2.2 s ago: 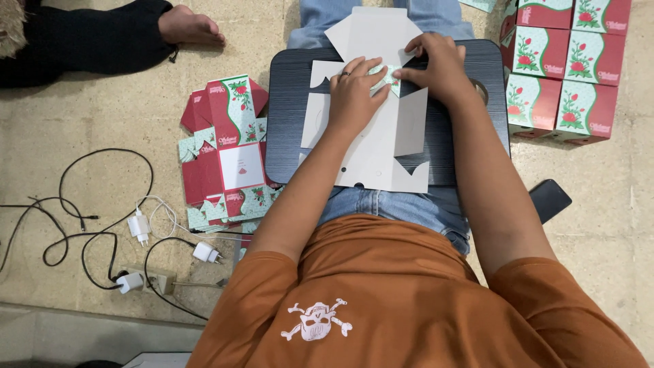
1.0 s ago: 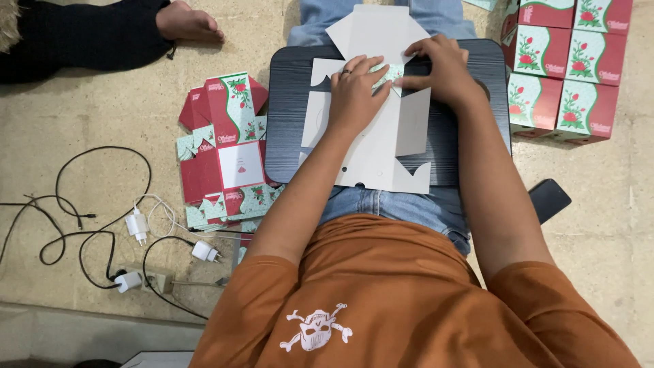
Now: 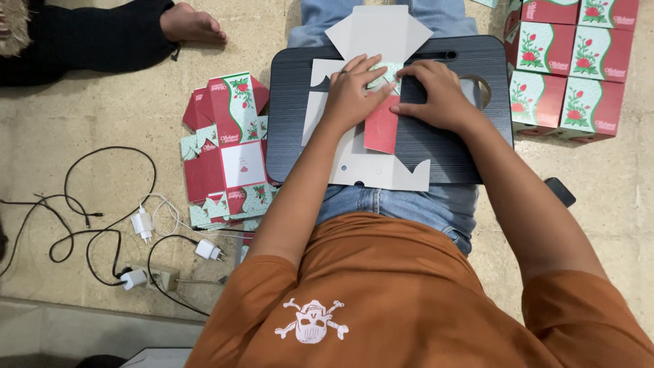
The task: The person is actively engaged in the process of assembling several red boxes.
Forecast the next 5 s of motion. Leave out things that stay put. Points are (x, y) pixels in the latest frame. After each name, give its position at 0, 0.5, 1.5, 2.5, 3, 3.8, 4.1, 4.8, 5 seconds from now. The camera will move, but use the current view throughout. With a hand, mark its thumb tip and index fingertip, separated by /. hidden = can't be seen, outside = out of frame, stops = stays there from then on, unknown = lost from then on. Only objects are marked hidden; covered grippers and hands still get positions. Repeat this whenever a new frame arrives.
red and mint floral cardboard box blank: (370, 109) (370, 108) (369, 108) (360, 102) (355, 99) (354, 101) (352, 101) (350, 112) (351, 126)
left hand: (394, 85)/(389, 72) (386, 88)/(389, 70) (387, 86)/(389, 70) (393, 95)/(403, 69) (419, 102)/(420, 73) (420, 105)/(428, 97) (420, 106)/(427, 99) (413, 107)/(420, 90) (419, 109)/(415, 93)
right hand: (393, 108)/(396, 76) (387, 142)/(396, 80) (392, 154)/(409, 88) (441, 93)/(450, 83) (442, 121)/(433, 113) (444, 115)/(442, 107) (435, 114)/(432, 103) (427, 167)/(418, 152) (443, 133)/(454, 132)

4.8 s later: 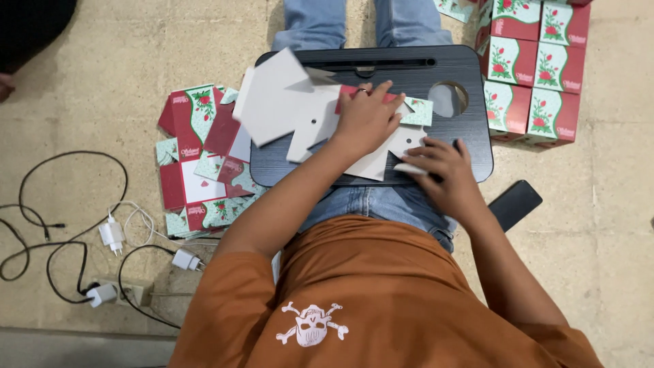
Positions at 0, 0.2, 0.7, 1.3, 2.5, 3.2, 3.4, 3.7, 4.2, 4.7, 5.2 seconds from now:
red and mint floral cardboard box blank: (335, 119) (336, 132) (336, 136) (332, 132) (333, 133) (332, 135) (335, 135) (338, 133) (361, 118) stops
left hand: (396, 116)/(402, 100) (402, 117)/(397, 102) (408, 120)/(406, 96) (398, 113)/(403, 105) (395, 112)/(401, 102) (393, 113)/(399, 104) (373, 82)/(395, 90) (378, 119)/(390, 98) (375, 142)/(380, 130) (377, 134)/(388, 125) (375, 131)/(384, 126)
right hand: (411, 173)/(402, 159) (424, 141)/(434, 140) (409, 134)/(442, 113) (393, 147)/(430, 100) (395, 145)/(424, 99) (385, 154)/(416, 131) (383, 147)/(418, 128) (390, 142)/(414, 128) (401, 132)/(431, 88) (414, 121)/(454, 69) (373, 137)/(421, 78)

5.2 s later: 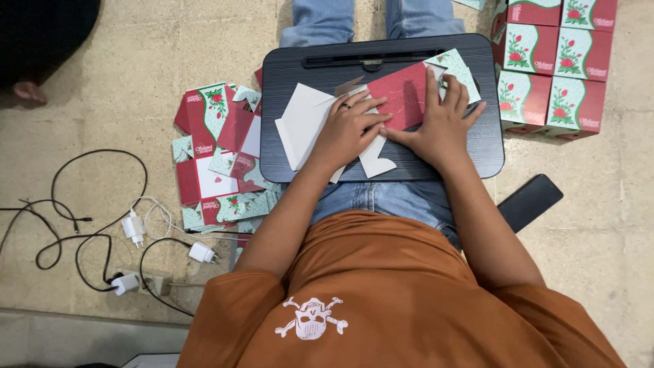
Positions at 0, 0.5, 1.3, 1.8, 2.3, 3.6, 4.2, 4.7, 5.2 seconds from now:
red and mint floral cardboard box blank: (369, 107) (371, 105) (371, 104) (369, 104) (373, 107) (377, 91) stops
left hand: (382, 124)/(391, 118) (350, 97)/(354, 78) (349, 110)/(362, 88) (325, 116)/(343, 99) (324, 124)/(345, 105) (351, 97)/(341, 78) (352, 107)/(358, 82) (355, 99)/(358, 85) (359, 115)/(356, 94)
right hand: (380, 130)/(429, 68) (431, 111)/(430, 99) (385, 98)/(371, 85) (379, 100)/(364, 90) (381, 106)/(364, 98) (388, 146)/(384, 107) (355, 123)/(381, 99) (352, 122)/(381, 97) (393, 106)/(399, 100)

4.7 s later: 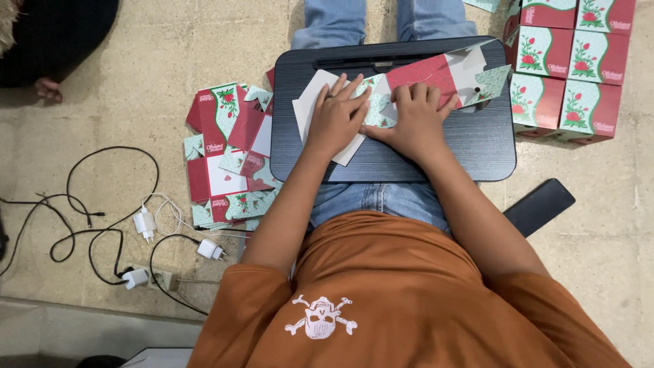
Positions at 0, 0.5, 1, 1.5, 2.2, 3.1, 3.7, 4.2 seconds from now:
red and mint floral cardboard box blank: (392, 94) (395, 95) (398, 97) (406, 88) (360, 91) (363, 93) (362, 92) (357, 91)
left hand: (369, 105)/(372, 91) (372, 121)/(369, 100) (393, 89)/(379, 74) (401, 76)/(398, 75) (335, 89)/(305, 81) (382, 115)/(400, 101) (380, 112)/(397, 100) (380, 108)/(397, 96)
right hand: (365, 128)/(395, 104) (406, 113)/(412, 107) (416, 107)/(430, 95) (432, 100)/(435, 88) (416, 112)/(421, 83) (410, 110)/(419, 93) (431, 135)/(443, 116) (400, 100)/(417, 100)

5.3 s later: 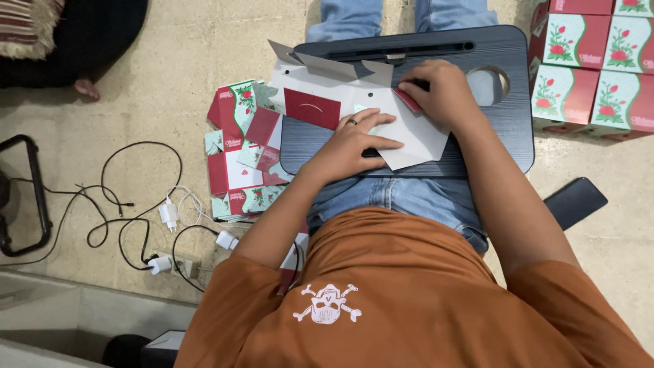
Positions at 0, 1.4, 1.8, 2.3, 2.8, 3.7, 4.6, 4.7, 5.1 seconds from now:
red and mint floral cardboard box blank: (353, 104) (341, 105) (346, 106) (343, 105) (340, 108) (337, 107) (334, 113) (336, 111) (341, 119)
left hand: (385, 163)/(401, 148) (399, 111)/(404, 93) (406, 111)/(409, 91) (398, 111)/(404, 90) (415, 91)/(423, 58) (414, 95)/(415, 71) (377, 119)/(391, 104) (305, 141)/(318, 128) (271, 143)/(260, 147)
right hand: (402, 84)/(400, 83) (404, 114)/(442, 76) (429, 108)/(444, 82) (426, 94)/(430, 75) (428, 95)/(425, 89) (437, 105)/(433, 98) (423, 85)/(427, 69) (429, 80)/(429, 67) (413, 99)/(420, 87)

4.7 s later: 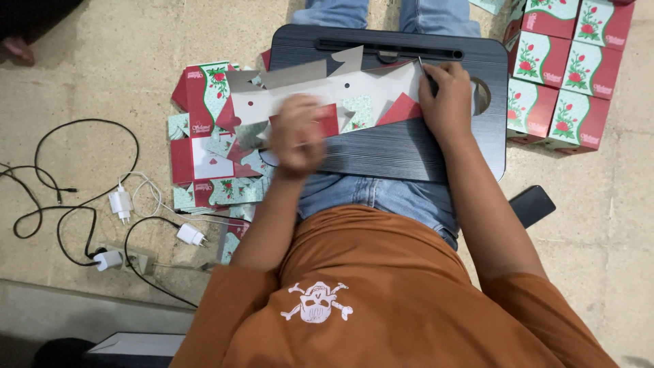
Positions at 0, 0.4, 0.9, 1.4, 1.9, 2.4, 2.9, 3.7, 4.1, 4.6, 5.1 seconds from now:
red and mint floral cardboard box blank: (327, 100) (334, 109) (327, 110) (336, 110) (344, 118) (354, 113) (354, 112) (356, 116) (364, 111) stops
left hand: (306, 126)/(321, 114) (259, 127)/(243, 131) (246, 118)/(247, 118) (272, 124)/(259, 57) (278, 120)/(243, 92) (300, 136)/(304, 81) (288, 143)/(286, 77) (323, 124)/(324, 92) (316, 96)/(300, 70) (308, 134)/(299, 111) (306, 121)/(294, 98)
right hand: (424, 78)/(423, 65) (408, 95)/(416, 84) (393, 117)/(393, 104) (377, 120)/(366, 109) (358, 163)/(358, 105) (350, 134)/(352, 103) (334, 137)/(335, 91) (326, 149)/(330, 89) (337, 136)/(318, 111) (333, 133)/(321, 111) (332, 131)/(323, 112)

